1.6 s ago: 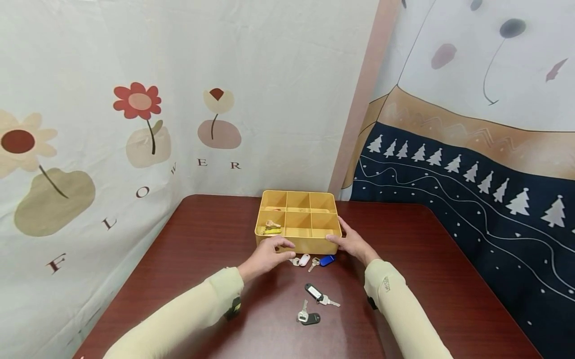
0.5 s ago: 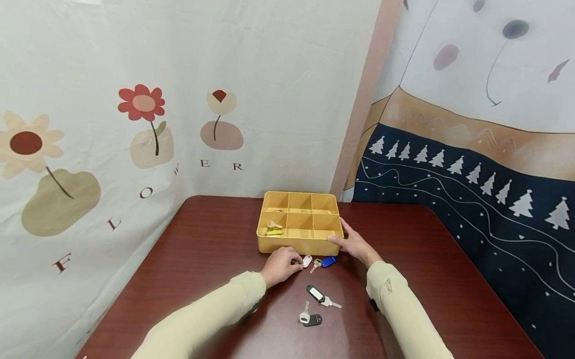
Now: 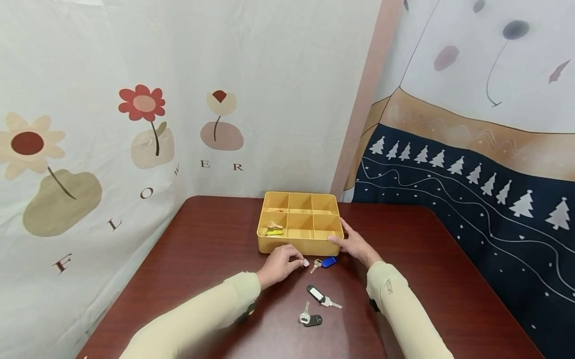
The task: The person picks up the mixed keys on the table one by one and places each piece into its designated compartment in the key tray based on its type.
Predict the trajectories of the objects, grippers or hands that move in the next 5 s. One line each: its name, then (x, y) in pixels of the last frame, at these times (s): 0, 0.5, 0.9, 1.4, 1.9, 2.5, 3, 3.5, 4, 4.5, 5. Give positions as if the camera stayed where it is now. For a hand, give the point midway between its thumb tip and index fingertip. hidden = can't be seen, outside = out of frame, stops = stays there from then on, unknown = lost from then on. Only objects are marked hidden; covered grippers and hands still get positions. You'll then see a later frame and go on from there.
key with white tag: (305, 262) (301, 234) (300, 218) hidden hidden hidden hidden hidden hidden hidden hidden
key with blue tag: (324, 263) (324, 263) (324, 263) (324, 263) (324, 263) (324, 263) (324, 263) (323, 264) (322, 263) (328, 263) (333, 208)
left hand: (295, 263) (297, 230) (295, 214) (291, 211) (274, 212) (259, 224) (259, 225) unknown
right hand: (326, 226) (327, 227) (326, 227) (326, 226) (326, 226) (332, 233) (332, 258) (314, 266) (313, 267) (320, 256) (327, 202)

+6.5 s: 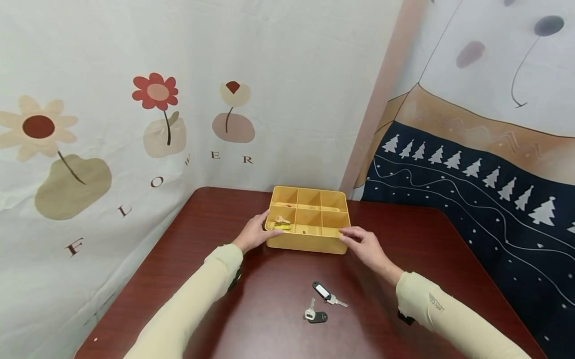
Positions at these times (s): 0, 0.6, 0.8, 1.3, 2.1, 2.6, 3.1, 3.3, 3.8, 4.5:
key with white-labelled black tag: (328, 294) (324, 293) (323, 292) (327, 277) (341, 223) (329, 236) stops
right hand: (331, 236) (318, 296) (318, 301) (322, 270) (335, 214) (335, 214) (326, 232) (318, 252) (302, 309) (299, 319)

